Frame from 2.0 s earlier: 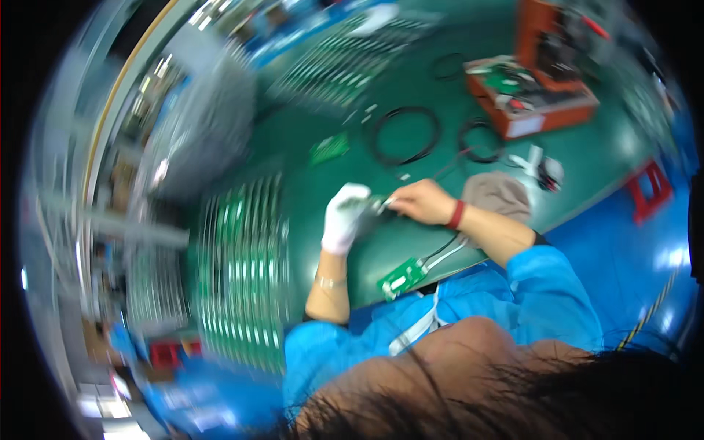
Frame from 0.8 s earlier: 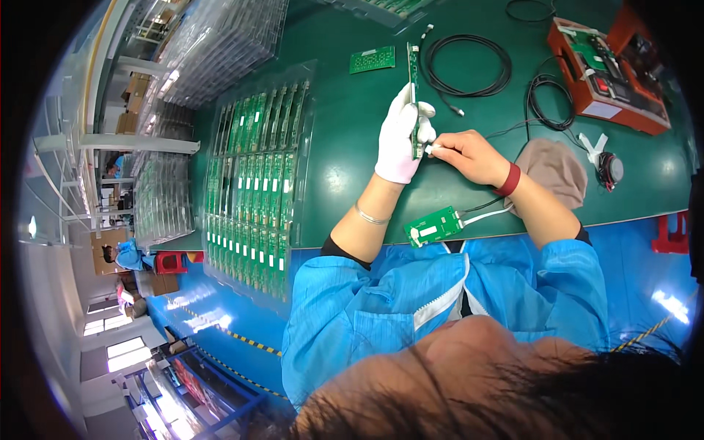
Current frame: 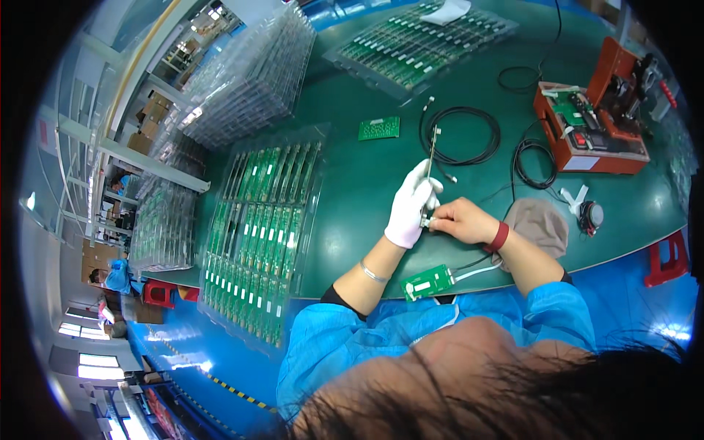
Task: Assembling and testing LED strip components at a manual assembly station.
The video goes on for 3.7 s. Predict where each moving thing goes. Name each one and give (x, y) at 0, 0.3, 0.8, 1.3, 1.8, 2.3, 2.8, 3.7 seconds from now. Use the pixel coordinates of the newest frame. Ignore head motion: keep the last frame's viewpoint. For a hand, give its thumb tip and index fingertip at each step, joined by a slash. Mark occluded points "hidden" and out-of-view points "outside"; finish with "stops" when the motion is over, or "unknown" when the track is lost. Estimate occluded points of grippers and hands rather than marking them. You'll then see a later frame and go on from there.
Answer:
long green LED display board: (430, 170) (429, 169) (420, 168) (443, 178) (451, 183) (448, 190) (436, 180) (418, 179)
white ribbon cable: (482, 269) (480, 270) (455, 209) stops
thin red and black wire: (495, 194) (497, 197) (498, 193) (512, 150) (516, 152) (499, 145) stops
left hand: (427, 185)/(427, 161) (427, 185)/(424, 162) (417, 185)/(418, 163) (432, 192)/(442, 173) (438, 201)/(446, 184) (430, 209)/(435, 182) (401, 198)/(396, 177) (389, 198)/(381, 182)
right hand: (434, 225)/(440, 230) (430, 225)/(436, 230) (440, 204)/(437, 207) (477, 156)/(465, 160) (475, 164)/(465, 167) (479, 160)/(475, 161) (473, 163)/(470, 160) (561, 165)/(574, 146)

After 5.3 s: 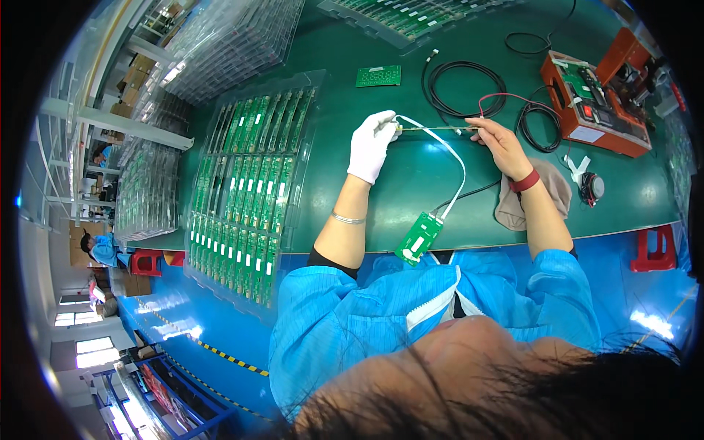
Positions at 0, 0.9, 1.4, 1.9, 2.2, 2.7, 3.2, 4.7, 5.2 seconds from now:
long green LED display board: (436, 129) (453, 123) (448, 124) (450, 124) (446, 128) (442, 128) (440, 127) (482, 112) (486, 113)
right hand: (481, 132)/(467, 122) (495, 128)/(480, 116) (493, 129)/(477, 118) (493, 129)/(478, 118) (489, 128)/(474, 118) (481, 136)/(474, 114) (478, 134)/(471, 114) (520, 123)/(513, 104) (522, 122)/(514, 104)

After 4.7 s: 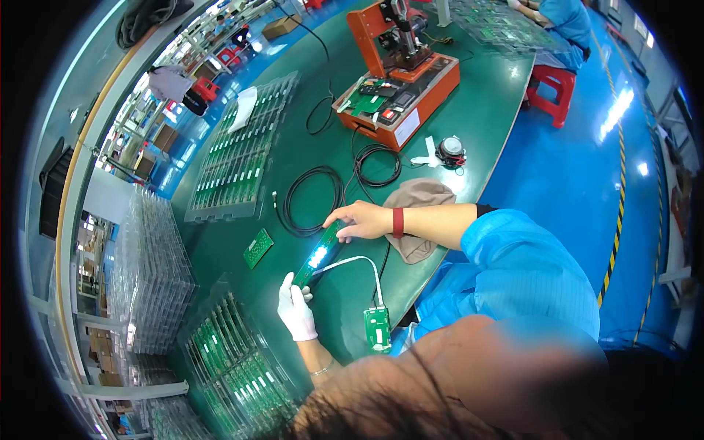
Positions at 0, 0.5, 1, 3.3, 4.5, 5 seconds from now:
long green LED display board: (318, 255) (321, 252) hidden (312, 288) (320, 256) (315, 265)

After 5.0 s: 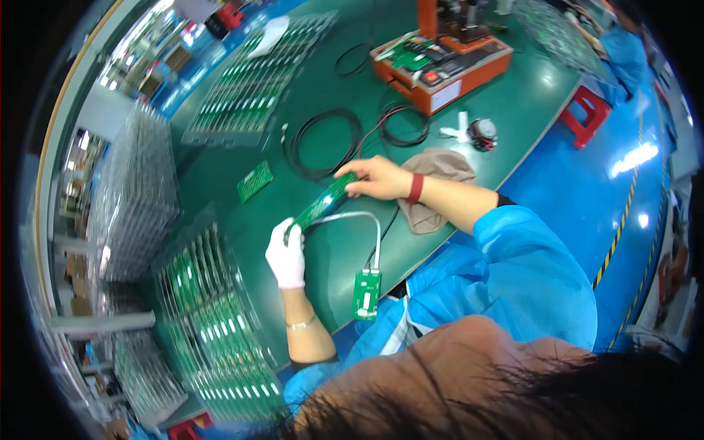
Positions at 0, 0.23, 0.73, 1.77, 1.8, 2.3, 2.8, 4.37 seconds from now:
long green LED display board: (321, 206) (316, 215) (315, 226) (314, 233) (314, 233) (309, 237) (312, 233) (318, 220)
left hand: (294, 234)/(290, 225) (291, 241)/(287, 231) (299, 255)/(287, 241) (300, 262)/(288, 248) (300, 262)/(287, 248) (295, 263)/(283, 250) (298, 260)/(285, 246) (302, 254)/(287, 241)
right hand: (348, 192)/(335, 182) (345, 200)/(331, 188) (341, 204)/(330, 198) (340, 210)/(330, 204) (340, 210)/(330, 205) (339, 210)/(324, 206) (343, 206)/(328, 203) (358, 175)/(352, 159)

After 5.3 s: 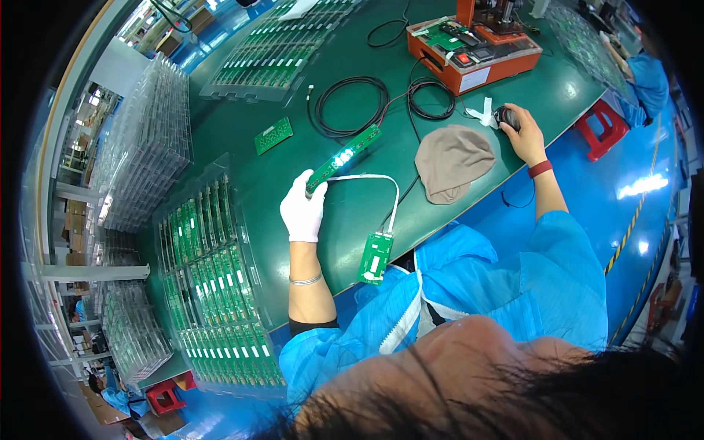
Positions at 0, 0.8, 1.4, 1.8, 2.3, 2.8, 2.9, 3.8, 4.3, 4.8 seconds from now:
long green LED display board: (343, 157) (346, 161) (347, 166) (341, 179) (346, 161) (349, 162) (362, 166) (201, 312) (192, 308) (192, 308)
long green LED display board: (183, 295) (183, 295) (183, 295) (183, 295) (183, 295) (183, 295) (183, 295) (183, 295) (183, 295) (191, 318)
white ribbon cable: (389, 178) (389, 178) (389, 178) (389, 178) (411, 226) (423, 232) (424, 238) (432, 246) (429, 251) (423, 247)
thin red and black wire: (398, 97) (398, 97) (398, 97) (395, 130) (402, 138) (400, 153) (400, 166) (407, 176) (405, 183) (395, 178)
left hand: (321, 188)/(309, 173) (314, 199)/(300, 186) (311, 211)/(302, 197) (311, 216)/(302, 192) (326, 203)/(307, 175) (333, 214)/(316, 182) (335, 225)/(323, 193) (196, 339)/(193, 336) stops
right hand: (506, 125)/(506, 105) (455, 81)/(453, 63) (374, 151)/(357, 142) (345, 166)/(336, 170) (335, 195)/(332, 193) (343, 220)/(343, 215) (344, 231)/(342, 228) (348, 240)/(343, 243) (341, 245)/(336, 247) (337, 237)/(332, 240)

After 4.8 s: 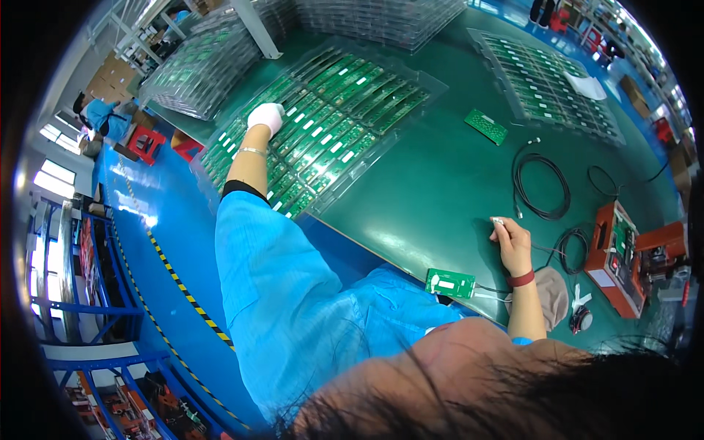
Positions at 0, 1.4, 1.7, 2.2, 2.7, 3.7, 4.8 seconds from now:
long green LED display board: (277, 99) (478, 170) (495, 184) (508, 168) (516, 172) (516, 177) (514, 190)
white ribbon cable: (494, 297) (502, 310) (511, 302) (532, 293) (532, 282) (533, 279) (558, 259)
thin red and black wire: (544, 249) (555, 263) (562, 253) (573, 248) (568, 244) (569, 241) (596, 234)
left hand: (281, 116)/(285, 114) (479, 185)/(487, 181) (516, 197)/(523, 200) (533, 194)/(539, 172) (540, 184)/(546, 175) (544, 191)/(549, 180) (548, 204)/(552, 197)
right hand: (501, 227)/(494, 223) (511, 240)/(505, 235) (518, 232)/(513, 228) (533, 224)/(529, 224) (528, 215)/(525, 222) (527, 215)/(528, 224) (584, 210)/(574, 203)

